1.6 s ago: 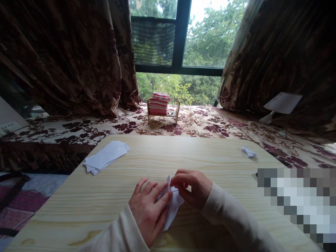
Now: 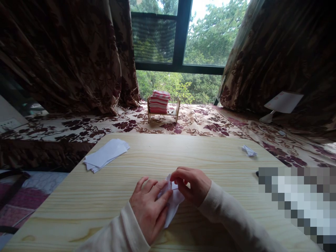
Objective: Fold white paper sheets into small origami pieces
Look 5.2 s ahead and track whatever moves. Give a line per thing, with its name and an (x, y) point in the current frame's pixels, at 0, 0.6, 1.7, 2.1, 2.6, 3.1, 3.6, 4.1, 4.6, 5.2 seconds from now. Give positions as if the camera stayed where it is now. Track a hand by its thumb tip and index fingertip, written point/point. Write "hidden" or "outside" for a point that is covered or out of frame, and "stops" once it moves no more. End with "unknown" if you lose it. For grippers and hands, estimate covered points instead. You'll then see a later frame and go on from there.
left hand: (168, 205)/(175, 192) (168, 206)/(175, 193) (171, 207)/(178, 195) (171, 207)/(178, 195) (172, 207)/(179, 191) (172, 209)/(174, 190) (175, 210)/(173, 186) stops
right hand: (179, 183)/(170, 183) (173, 180)/(170, 185) (175, 188)/(168, 182) (177, 186)/(169, 179) (173, 182)/(168, 169) (172, 180)/(167, 170) (170, 178)/(170, 179) (172, 177)/(169, 178) (169, 179)/(169, 183) (171, 180)/(169, 183)

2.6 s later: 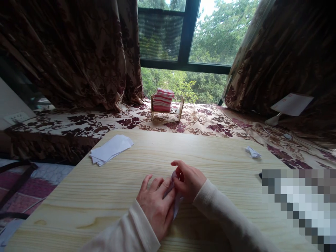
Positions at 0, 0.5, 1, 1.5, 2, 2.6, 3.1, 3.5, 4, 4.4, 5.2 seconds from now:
left hand: (175, 202)/(182, 187) (174, 203)/(177, 186) (177, 205)/(176, 182) (178, 205)/(177, 184) (177, 204)/(177, 184) (177, 204)/(177, 184) (178, 202)/(178, 184) (182, 204)/(180, 184) stops
right hand: (176, 178)/(171, 166) (174, 177)/(170, 167) (172, 175)/(173, 176) (175, 173)/(172, 174) (172, 175)/(172, 179) (173, 177)/(172, 180) (176, 178)/(175, 181) (179, 181)/(176, 183) (181, 182)/(178, 184) (179, 180)/(171, 178) (181, 183)/(176, 180)

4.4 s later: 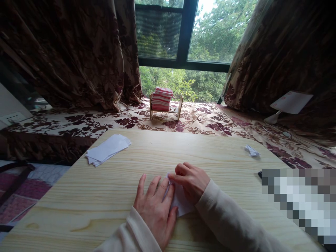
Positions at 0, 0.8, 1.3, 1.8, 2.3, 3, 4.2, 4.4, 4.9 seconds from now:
partly folded white origami paper: (180, 198) (180, 198) (178, 197) (176, 199) (174, 200) (173, 199) (165, 196) (163, 197) (129, 218)
left hand: (178, 204)/(176, 186) (179, 205)/(177, 186) (176, 206)/(176, 186) (172, 208)/(175, 188) (164, 188)/(170, 177) (162, 195)/(166, 187) (156, 195)/(162, 185) (153, 197)/(160, 185) (121, 214)/(132, 196)
right hand: (176, 180)/(169, 178) (179, 183)/(174, 181) (180, 185)/(175, 185) (178, 189)/(170, 186) (174, 188)/(167, 184) (177, 188)/(168, 186) (173, 195)/(166, 186) (172, 196)/(167, 191) (136, 221)/(132, 199)

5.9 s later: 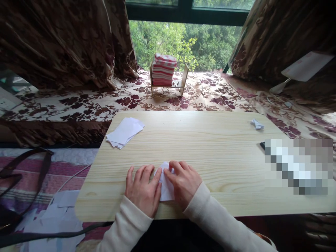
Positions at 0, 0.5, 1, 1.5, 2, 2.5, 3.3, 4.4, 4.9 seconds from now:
partly folded white origami paper: (166, 183) (169, 184) (170, 184) (168, 183) (166, 187) (173, 192) (185, 198) (198, 190) (200, 191)
left hand: (160, 182)/(163, 169) (163, 182)/(165, 171) (167, 186)/(168, 172) (161, 184)/(162, 172) (159, 177)/(161, 173) (166, 177)/(164, 179) (181, 195)/(183, 183) (198, 219)/(199, 200) (192, 197)/(194, 188)
right hand: (170, 179)/(164, 172) (173, 179)/(166, 172) (175, 181)/(170, 176) (175, 183)/(171, 179) (177, 184)/(172, 181) (184, 188)/(178, 184) (186, 183)/(179, 176) (204, 178)/(201, 177) (208, 183)/(206, 163)

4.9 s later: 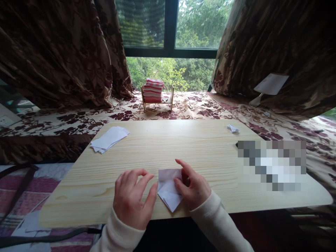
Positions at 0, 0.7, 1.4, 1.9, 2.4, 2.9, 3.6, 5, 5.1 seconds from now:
left hand: (154, 187)/(157, 179) (169, 191)/(172, 179) (168, 191)/(172, 184) (160, 181)/(159, 180) (159, 175)/(158, 174) (160, 175)/(158, 171) (162, 185)/(164, 186) (163, 195)/(167, 188) (163, 195)/(168, 190)
right hand: (178, 179)/(177, 160) (178, 182)/(178, 183) (178, 186)/(174, 185) (180, 183)/(177, 185) (181, 181)/(180, 184) (181, 181)/(181, 185) (180, 184)/(180, 187) (178, 185)/(180, 191) (178, 186)/(178, 190)

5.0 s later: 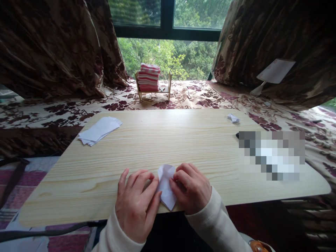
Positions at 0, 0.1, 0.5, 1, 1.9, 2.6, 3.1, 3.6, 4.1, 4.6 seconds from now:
partly folded white origami paper: (167, 186) (168, 187) (166, 190) (166, 192) (167, 193) (168, 194) (169, 194) (168, 190) (173, 194) (169, 190)
left hand: (157, 191)/(162, 183) (157, 191)/(163, 185) (158, 188)/(161, 188) (163, 191)/(164, 187) (156, 197)/(164, 188) (160, 211)/(170, 196) (177, 216)/(175, 192) (172, 214)/(174, 194) (172, 217)/(177, 195) (171, 218)/(176, 196)
right hand: (173, 179)/(175, 185) (173, 180)/(173, 185) (173, 186)/(167, 183) (175, 195)/(168, 183) (179, 196)/(170, 187) (180, 197)/(168, 185) (178, 194)/(167, 183) (169, 181)/(167, 178) (185, 196)/(179, 196) (172, 183)/(177, 191)

